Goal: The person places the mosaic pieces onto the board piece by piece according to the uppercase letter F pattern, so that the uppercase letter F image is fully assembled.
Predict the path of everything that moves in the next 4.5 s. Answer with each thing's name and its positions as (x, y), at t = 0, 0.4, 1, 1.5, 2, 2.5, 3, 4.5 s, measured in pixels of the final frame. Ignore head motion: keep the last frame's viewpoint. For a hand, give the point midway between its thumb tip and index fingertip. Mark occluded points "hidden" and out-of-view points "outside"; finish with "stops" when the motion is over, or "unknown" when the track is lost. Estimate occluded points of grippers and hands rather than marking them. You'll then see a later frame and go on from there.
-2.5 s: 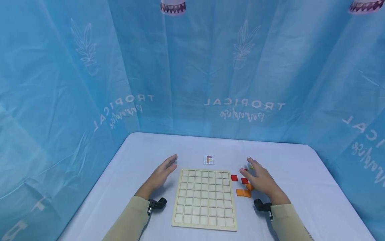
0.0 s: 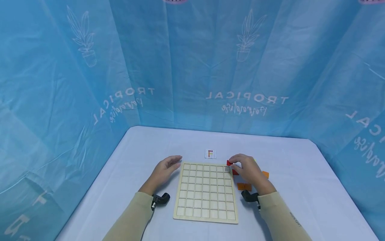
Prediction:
red square mosaic tile: (229, 163) (218, 168) (208, 173) (201, 174) stops
left hand: (177, 159) (177, 159) (177, 159) (177, 159) (178, 160) (184, 170) stops
right hand: (225, 164) (213, 169) (203, 173) (197, 173) (195, 173) (195, 173) (194, 173) (215, 160)

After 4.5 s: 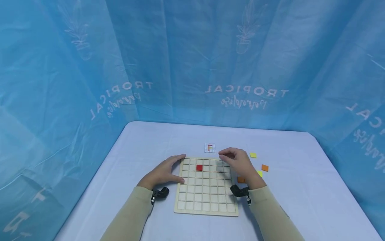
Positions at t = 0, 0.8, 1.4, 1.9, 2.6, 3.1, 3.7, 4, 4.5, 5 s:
right hand: (215, 155) (248, 148) (254, 149) (254, 149) (256, 153) (240, 161) (230, 165) (230, 166) (231, 163) (229, 160)

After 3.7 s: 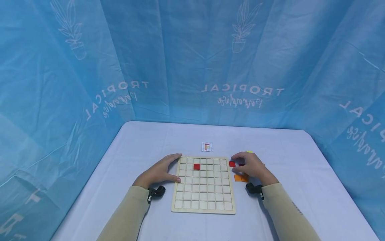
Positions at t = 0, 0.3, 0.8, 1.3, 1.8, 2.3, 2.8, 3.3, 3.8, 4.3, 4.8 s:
red square mosaic tile: (232, 164) (232, 165) (233, 162) (231, 159) (226, 158) (218, 160) (213, 164) (209, 166) (204, 166) stops
right hand: (227, 164) (227, 164) (228, 161) (226, 159) (221, 157) (213, 160) (208, 165) (203, 166) (199, 166) stops

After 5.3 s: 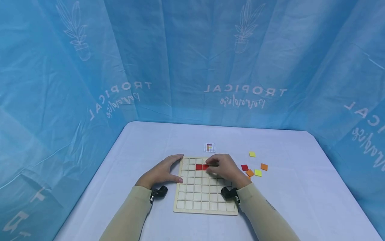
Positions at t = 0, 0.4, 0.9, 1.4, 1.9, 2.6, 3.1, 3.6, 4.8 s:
red square mosaic tile: (245, 167) (245, 167) (245, 167) (245, 167) (245, 167) (245, 168) (245, 168) (243, 166) (229, 163)
right hand: (202, 166) (217, 159) (239, 159) (241, 165) (240, 166) (240, 167) (239, 168) (239, 166) (224, 162)

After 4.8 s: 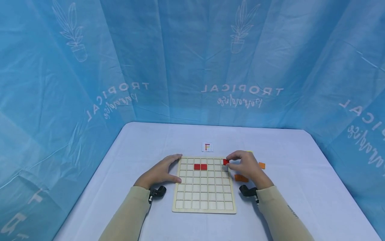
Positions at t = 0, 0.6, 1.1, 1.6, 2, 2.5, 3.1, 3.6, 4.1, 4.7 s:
red square mosaic tile: (226, 162) (219, 165) (216, 167) (213, 168) stops
right hand: (222, 161) (214, 165) (211, 167) (209, 167) (206, 167) (205, 167) (205, 166) (205, 167) (205, 166) (226, 157)

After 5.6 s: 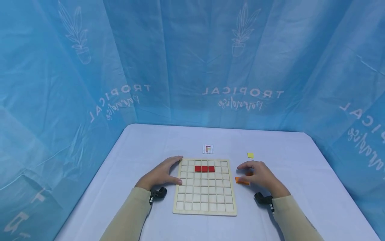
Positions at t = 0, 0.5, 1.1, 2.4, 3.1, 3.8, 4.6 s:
orange square mosaic tile: (238, 180) (238, 180) (238, 178) (224, 168) (203, 173) (197, 176) (197, 175)
right hand: (233, 173) (232, 177) (233, 178) (218, 168) (198, 173) (191, 176) (191, 175)

